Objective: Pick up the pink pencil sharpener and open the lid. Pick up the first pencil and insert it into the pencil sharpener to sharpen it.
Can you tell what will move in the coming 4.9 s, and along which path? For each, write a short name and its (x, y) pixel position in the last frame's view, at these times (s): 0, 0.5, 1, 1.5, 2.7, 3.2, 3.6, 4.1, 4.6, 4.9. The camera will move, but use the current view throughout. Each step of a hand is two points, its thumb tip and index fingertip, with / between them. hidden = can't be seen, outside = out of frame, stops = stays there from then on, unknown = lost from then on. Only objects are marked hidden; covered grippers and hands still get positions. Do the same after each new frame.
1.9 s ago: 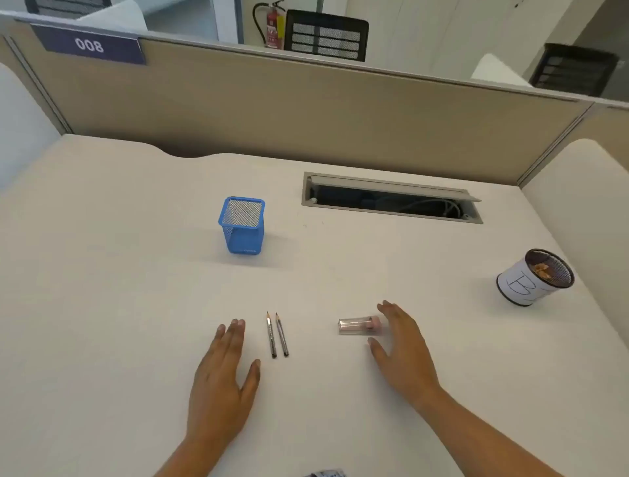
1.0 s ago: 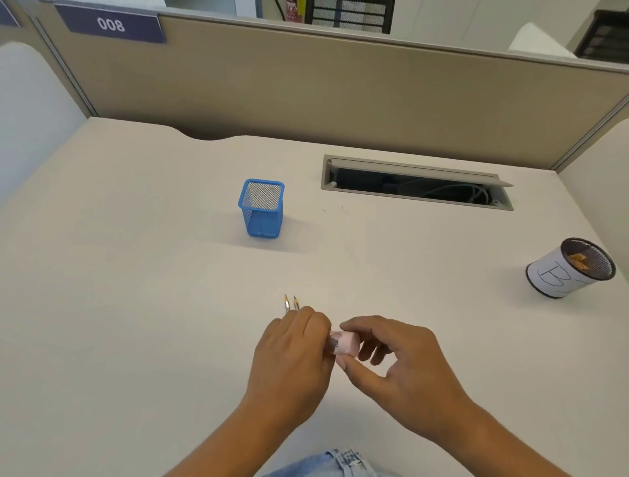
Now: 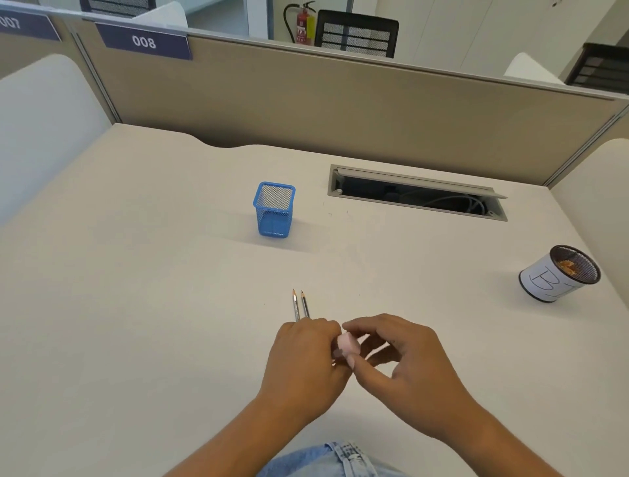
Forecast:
pink sharpener top with flip lid: (348, 344) (352, 343) (330, 322) (296, 330) (346, 344) (355, 357) (358, 351) (358, 334) (360, 338) (362, 332)
clear sharpener shavings container: (336, 351) (337, 351) (316, 341) (290, 348) (316, 352) (328, 360) (329, 354) (328, 337) (332, 342) (334, 336)
short striped pencil: (306, 309) (306, 309) (306, 309) (304, 303) (386, 350) (384, 355) (371, 349) (376, 333) (392, 337) (378, 331)
left hand: (351, 348)/(347, 347) (356, 343)/(335, 347) (335, 337)/(323, 335) (291, 349)/(291, 348) (334, 360)/(334, 337) (345, 371)/(338, 350) (351, 360)/(358, 341) (349, 346)/(358, 328) (354, 353)/(360, 332) (351, 340)/(361, 322)
right hand: (347, 349)/(340, 338) (361, 343)/(347, 328) (359, 290)/(346, 299) (306, 317)/(317, 307) (394, 353)/(387, 353) (377, 359)/(368, 348) (373, 339)/(383, 370) (377, 334)/(380, 343) (380, 337)/(370, 338) (382, 327)/(384, 341)

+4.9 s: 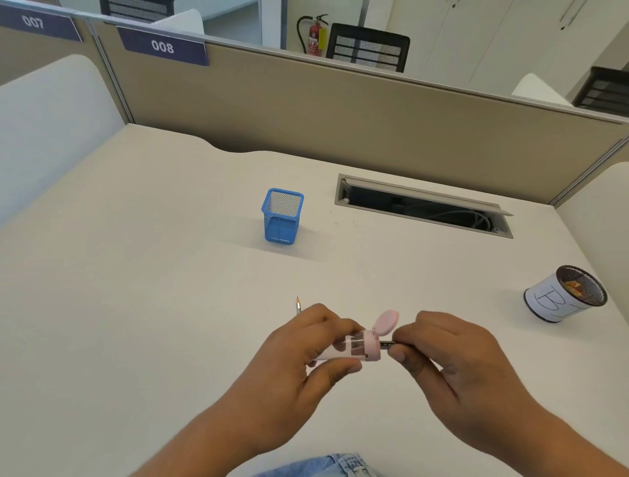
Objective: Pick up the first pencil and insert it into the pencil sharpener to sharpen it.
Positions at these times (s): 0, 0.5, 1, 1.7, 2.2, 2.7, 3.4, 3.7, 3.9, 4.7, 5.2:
pink sharpener top with flip lid: (371, 345) (373, 341) (380, 354) (379, 349) (374, 348) (372, 339) (372, 335) (378, 334) (377, 346) (367, 331) (350, 315)
clear sharpener shavings container: (341, 347) (340, 343) (351, 352) (350, 349) (350, 349) (343, 341) (339, 338) (355, 334) (360, 343) (348, 331) (328, 318)
short striped pencil: (388, 345) (414, 340) hidden hidden hidden hidden (391, 335) hidden hidden hidden (383, 324)
left hand: (360, 353)/(371, 335) (360, 351)/(370, 331) (363, 355)/(374, 335) (365, 355)/(374, 332) (358, 351)/(367, 326) (360, 344)/(369, 322) (362, 348)/(372, 327) (362, 338)/(371, 315) (359, 345)/(368, 324) (353, 333)/(358, 313) (336, 323)/(336, 306)
right hand: (392, 341)/(393, 355) (389, 337)/(384, 346) (391, 348)/(399, 386) (385, 340)/(398, 375) (377, 328)/(403, 377) (382, 340)/(408, 369) (395, 329)/(397, 321) (381, 316)/(402, 361) (382, 351)/(418, 367) (376, 329)/(394, 353) (380, 314)/(400, 349)

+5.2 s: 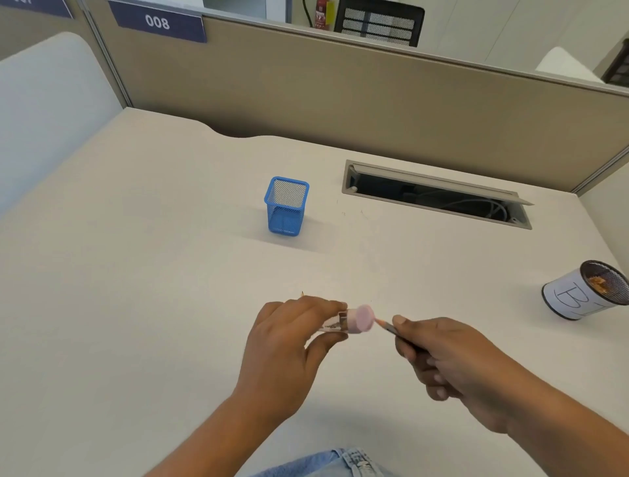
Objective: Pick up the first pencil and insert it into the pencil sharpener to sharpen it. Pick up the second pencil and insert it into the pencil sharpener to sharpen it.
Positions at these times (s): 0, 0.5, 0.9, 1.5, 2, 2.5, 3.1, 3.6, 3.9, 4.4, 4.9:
pink sharpener top with flip lid: (358, 320) (344, 336) (343, 339) (346, 345) (319, 344) (295, 348) (320, 338) (373, 348) (384, 348) (392, 356) (394, 354)
clear sharpener shavings container: (334, 323) (334, 342) (335, 346) (332, 354) (307, 357) (272, 370) (290, 354) (335, 350) (346, 348) (356, 357) (357, 357)
short striped pencil: (395, 331) (376, 311) stops
short striped pencil: (303, 294) (303, 294) (303, 294) (303, 294) (303, 294) (289, 313) (339, 341) (421, 374) (439, 383) (444, 380) (448, 378)
left hand: (343, 328)/(343, 309) (346, 345)/(348, 328) (343, 350)/(346, 334) (345, 356)/(350, 339) (323, 356)/(323, 339) (296, 366)/(297, 347) (314, 359)/(307, 337) (356, 363)/(356, 339) (363, 361)/(365, 339) (376, 364)/(383, 345) (377, 365)/(387, 349)
right hand: (391, 318)/(413, 359) (378, 317)/(374, 319) (380, 315)/(376, 311) (378, 309)/(379, 309) (356, 306)/(355, 310) (302, 317)/(309, 306) (387, 336)/(365, 330) (418, 356)/(397, 351) (410, 349)/(396, 346) (408, 354)/(412, 369) (419, 356)/(421, 361)

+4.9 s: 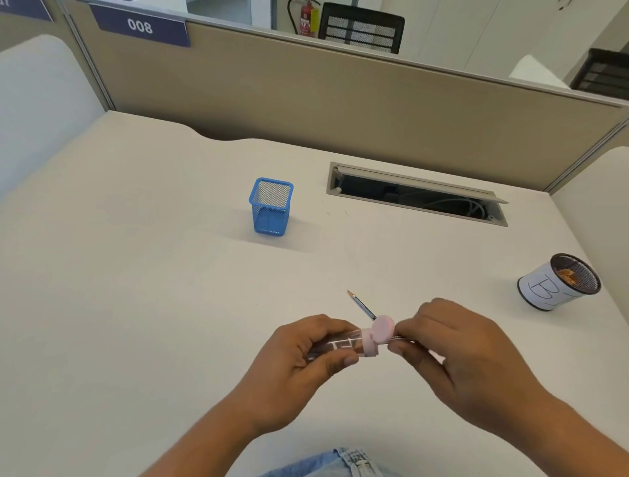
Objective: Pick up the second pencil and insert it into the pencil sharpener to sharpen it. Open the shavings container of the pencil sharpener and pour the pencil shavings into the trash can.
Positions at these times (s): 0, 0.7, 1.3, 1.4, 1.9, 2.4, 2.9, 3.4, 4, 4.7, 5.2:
pink sharpener top with flip lid: (371, 340) (372, 347) (375, 342) (373, 338) (375, 341) (368, 332) (366, 327) (368, 333) (364, 340) (323, 313) (323, 323)
clear sharpener shavings container: (337, 345) (340, 351) (356, 343) (342, 341) (359, 341) (333, 335) (332, 333) (334, 336) (351, 340) (315, 326) (313, 333)
short striped pencil: (399, 337) (407, 342) (387, 341) (402, 334) (387, 341) (393, 328) (392, 320) (395, 327) (378, 342) (377, 300) (381, 297)
left hand: (355, 351)/(365, 337) (364, 361)/(364, 333) (362, 351)/(364, 324) (363, 350)/(364, 320) (361, 343)/(362, 317) (358, 345)/(363, 317) (357, 340)/(358, 309) (361, 347)/(360, 319) (353, 340)/(350, 328) (324, 323)/(326, 313) (322, 334)/(328, 320)
right hand: (395, 341)/(398, 347) (390, 341)/(390, 354) (385, 333)/(391, 353) (387, 342)/(388, 340) (392, 323)/(404, 362) (389, 327)/(395, 337) (392, 322)/(389, 327) (383, 328)/(390, 335) (375, 326)/(403, 362) (381, 305)/(379, 316) (384, 303)/(379, 301)

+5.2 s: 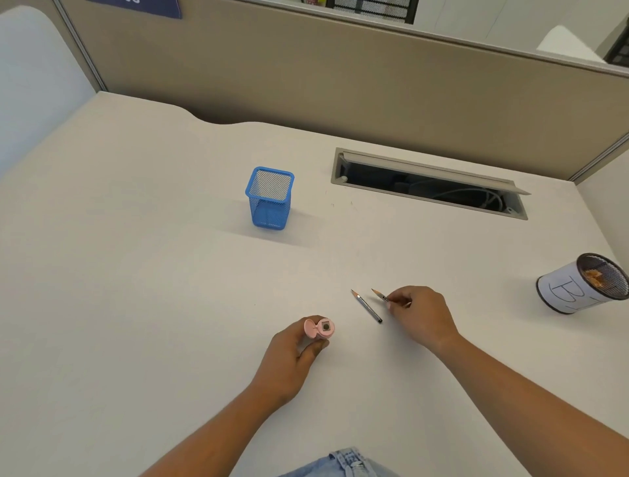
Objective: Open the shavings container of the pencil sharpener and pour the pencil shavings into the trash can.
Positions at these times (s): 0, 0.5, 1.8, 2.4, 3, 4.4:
pink sharpener top with flip lid: (324, 328) (324, 325) (338, 344) (343, 336) (335, 357) (392, 367)
clear sharpener shavings container: (313, 338) (314, 336) (323, 354) (328, 350) (322, 358) (366, 368)
left hand: (323, 340)/(330, 324) (322, 338)/(328, 321) (334, 353)/(344, 335) (343, 367)/(357, 328) (335, 355)/(324, 359) (386, 368)/(375, 373)
right hand: (391, 305)/(385, 303) (381, 303)/(382, 298) (339, 343)/(332, 343) (346, 335)/(342, 333) (311, 371)/(321, 365) (367, 377)/(389, 375)

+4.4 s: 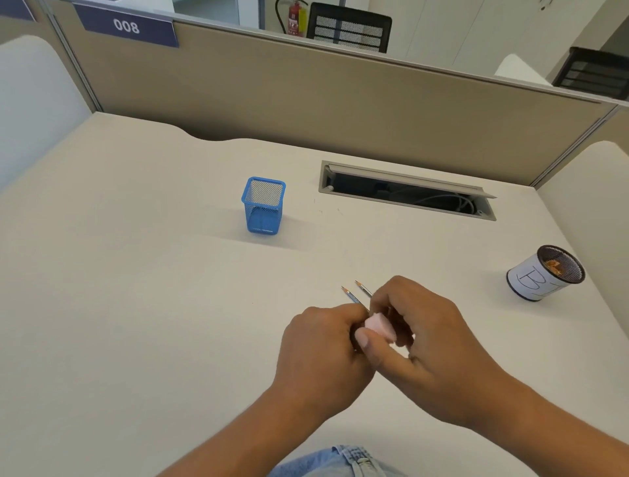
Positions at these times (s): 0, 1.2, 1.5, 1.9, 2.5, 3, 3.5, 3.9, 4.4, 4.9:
pink sharpener top with flip lid: (379, 329) (344, 307) (319, 309) (380, 297) (476, 305) (471, 321) (473, 321) (474, 321) (484, 316) (508, 330)
clear sharpener shavings container: (358, 335) (327, 316) (310, 317) (344, 304) (456, 287) (527, 259) (561, 249) (569, 261) (574, 245) (459, 296)
left hand: (375, 333)/(366, 341) (346, 322)/(336, 336) (329, 317)/(344, 296) (364, 315)/(363, 291) (459, 298)/(454, 261) (530, 265)/(533, 247) (564, 255)/(572, 244) (565, 262)/(575, 257) (579, 249)/(580, 236) (461, 309)/(466, 290)
right hand: (358, 332)/(376, 331) (338, 328)/(331, 291) (313, 326)/(302, 295) (371, 314)/(370, 288) (470, 305)/(470, 300) (469, 321)/(466, 316) (472, 321)/(469, 316) (472, 321)/(469, 316) (480, 317)/(481, 309) (500, 342)/(505, 323)

